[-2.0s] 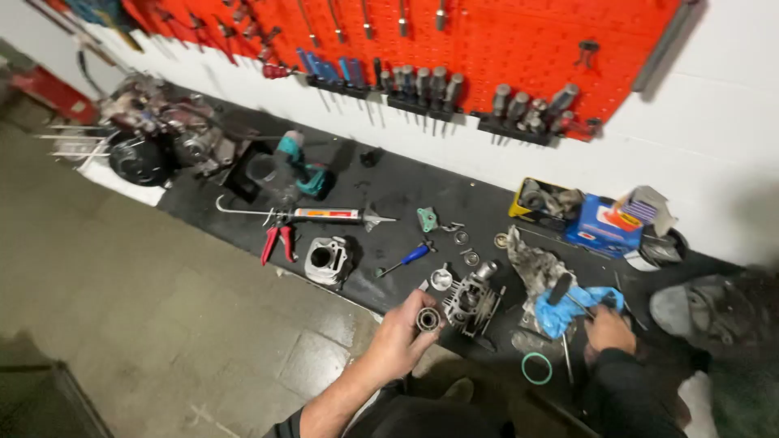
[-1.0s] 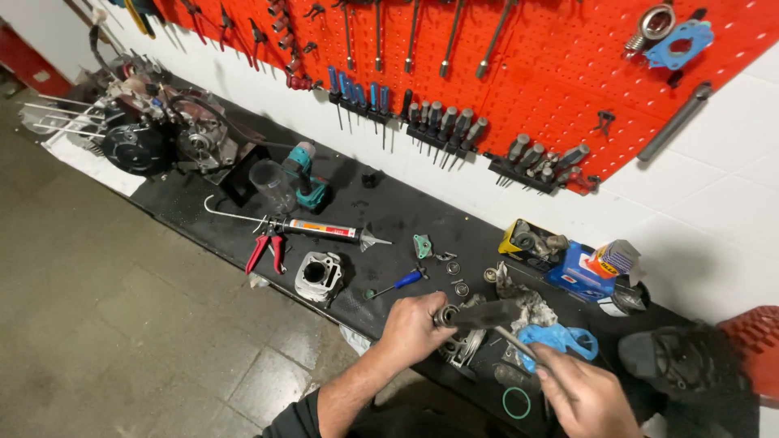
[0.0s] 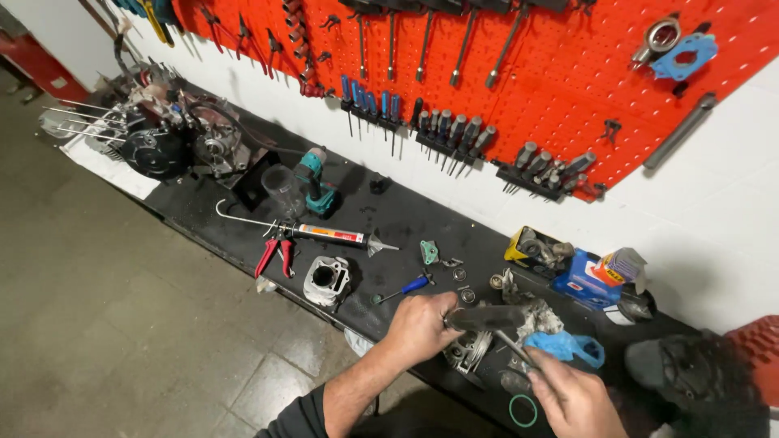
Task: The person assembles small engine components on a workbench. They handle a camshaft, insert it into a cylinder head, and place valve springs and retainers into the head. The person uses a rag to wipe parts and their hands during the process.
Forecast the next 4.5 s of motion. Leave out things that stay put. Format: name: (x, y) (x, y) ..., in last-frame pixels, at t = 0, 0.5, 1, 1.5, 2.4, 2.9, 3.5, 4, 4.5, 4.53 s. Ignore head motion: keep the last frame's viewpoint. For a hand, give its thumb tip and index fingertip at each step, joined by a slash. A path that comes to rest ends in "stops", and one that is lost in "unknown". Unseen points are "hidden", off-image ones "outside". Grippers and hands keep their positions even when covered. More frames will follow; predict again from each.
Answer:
steel camshaft with bearings: (450, 320) (453, 316) (456, 316) (450, 299) (402, 309) (407, 312) (426, 311) (414, 319) stops
T-handle socket wrench with black grip: (509, 341) (515, 337) (519, 334) (704, 359) (607, 364) (610, 371) stops
left hand: (462, 328)/(448, 315) (465, 326)/(453, 311) (468, 324)/(457, 308) (469, 312)/(464, 306) (376, 279)/(433, 282) (385, 281)/(443, 281) (401, 294)/(415, 280) (397, 298)/(417, 287) (384, 309)/(400, 288) (384, 311)/(399, 288)
right hand: (562, 377)/(557, 350) (558, 370)/(556, 345) (574, 373)/(576, 354) (693, 389)/(679, 381) (602, 371)/(605, 363) (484, 355)/(488, 336) (422, 333)/(448, 311) (405, 338)/(429, 318) (413, 341)/(434, 317) (415, 341)/(436, 317)

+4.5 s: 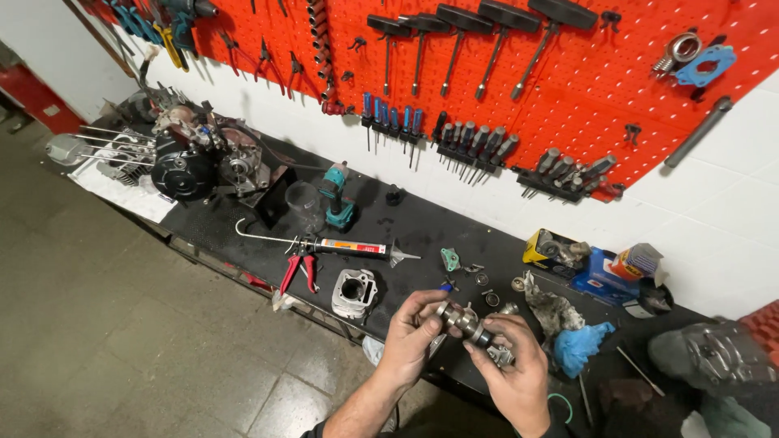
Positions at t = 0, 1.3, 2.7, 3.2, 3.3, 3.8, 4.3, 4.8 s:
steel camshaft with bearings: (464, 325) (522, 361) (525, 370) (518, 364) (517, 363) (477, 335) (476, 340) (482, 342)
left hand: (439, 319)/(448, 296) (526, 364)/(514, 324) (527, 382)/(537, 333) (524, 371)/(522, 331) (522, 371)/(517, 330) (471, 338)/(457, 307) (467, 337)/(465, 303) (478, 342)/(479, 309)
right hand: (470, 346)/(491, 321) (518, 361)/(499, 325) (518, 369)/(511, 331) (506, 362)/(499, 328) (505, 361)/(497, 328) (482, 365)/(497, 336) (477, 373)/(501, 342) (483, 372)/(511, 349)

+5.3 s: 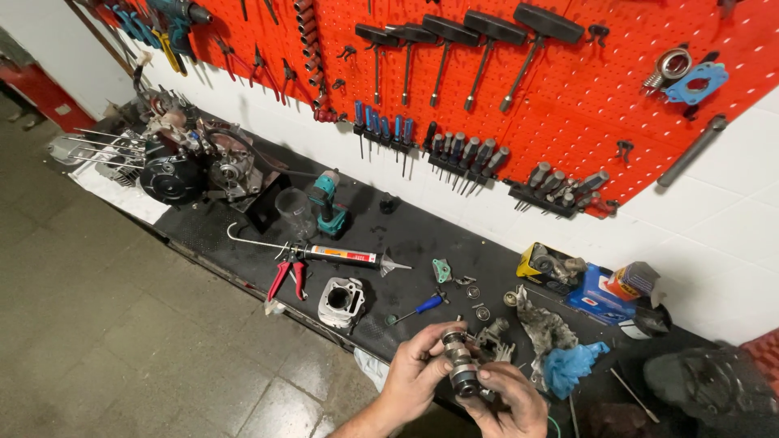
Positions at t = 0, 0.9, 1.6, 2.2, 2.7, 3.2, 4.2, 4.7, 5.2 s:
steel camshaft with bearings: (460, 363) (474, 361) (471, 365) (466, 368) (464, 371) (466, 373) (478, 370) stops
left hand: (455, 361)/(462, 325) (462, 362)/(466, 332) (463, 364)/(465, 333) (461, 366)/(467, 332) (460, 368)/(464, 332) (461, 369)/(465, 337) stops
right hand: (459, 397)/(483, 372) (470, 392)/(499, 363) (464, 397)/(500, 365) (463, 406)/(493, 382) (465, 405)/(483, 384) (468, 407)/(497, 387) (476, 401)/(510, 370) stops

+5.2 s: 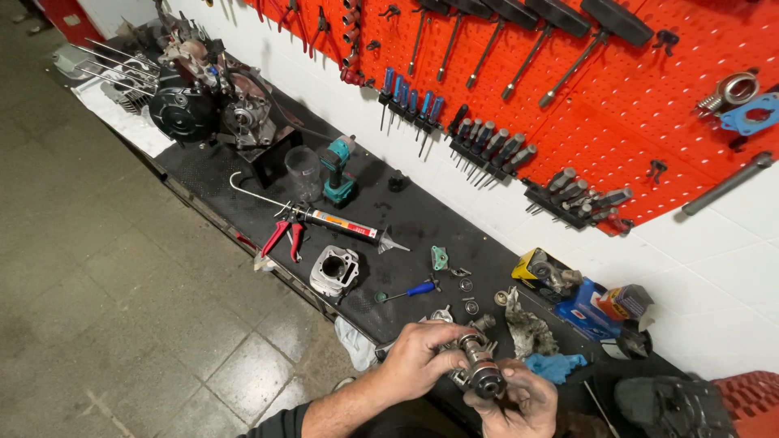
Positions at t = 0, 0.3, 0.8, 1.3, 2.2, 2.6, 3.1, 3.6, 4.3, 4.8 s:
steel camshaft with bearings: (480, 364) (479, 366) (471, 363) (466, 364) (466, 366) (473, 367) (484, 388) (496, 397) (491, 406) (495, 400)
left hand: (470, 360)/(473, 333) (471, 364)/(474, 334) (468, 359)/(471, 325) (468, 361)/(471, 326) (466, 359)/(470, 324) (462, 360)/(463, 326) (487, 395)/(475, 364) (498, 403)/(481, 366) (497, 418)/(496, 368) (493, 413)/(493, 367)
right hand: (470, 395)/(513, 373) (471, 395)/(509, 372) (471, 394)/(498, 372) (464, 400)/(480, 379) (467, 399)/(484, 382) (477, 394)/(498, 373) (507, 389)/(493, 350) (497, 391)/(481, 350) (491, 400)/(475, 371) (491, 399)/(478, 352)

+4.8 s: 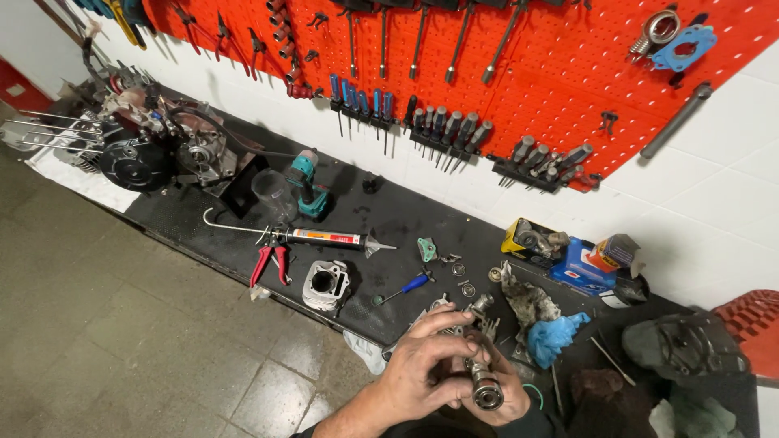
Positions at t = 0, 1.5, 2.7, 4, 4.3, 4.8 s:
steel camshaft with bearings: (482, 378) (476, 376) (524, 384) hidden hidden hidden
finned aluminium cylinder head: (482, 322) (482, 322) (482, 322) (488, 337) stops
left hand: (479, 392)/(468, 348) (481, 392)/(464, 351) (446, 352)/(443, 347) (466, 333)/(465, 326) stops
right hand: (482, 377)/(463, 334) (468, 368)/(452, 339) (532, 395)/(525, 390) (495, 355)/(496, 347) stops

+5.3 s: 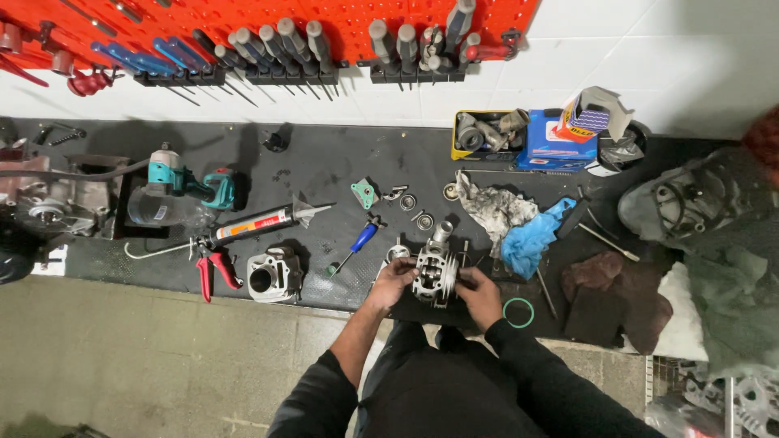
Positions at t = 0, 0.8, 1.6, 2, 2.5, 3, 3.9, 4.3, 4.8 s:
right hand: (455, 285)/(454, 276) (454, 286)/(460, 280) (455, 288)/(459, 279) (454, 289)/(457, 278) (454, 290)/(454, 280) (453, 289)/(456, 281) (453, 293)/(456, 291) (450, 289)/(445, 295) (455, 288)/(456, 277)

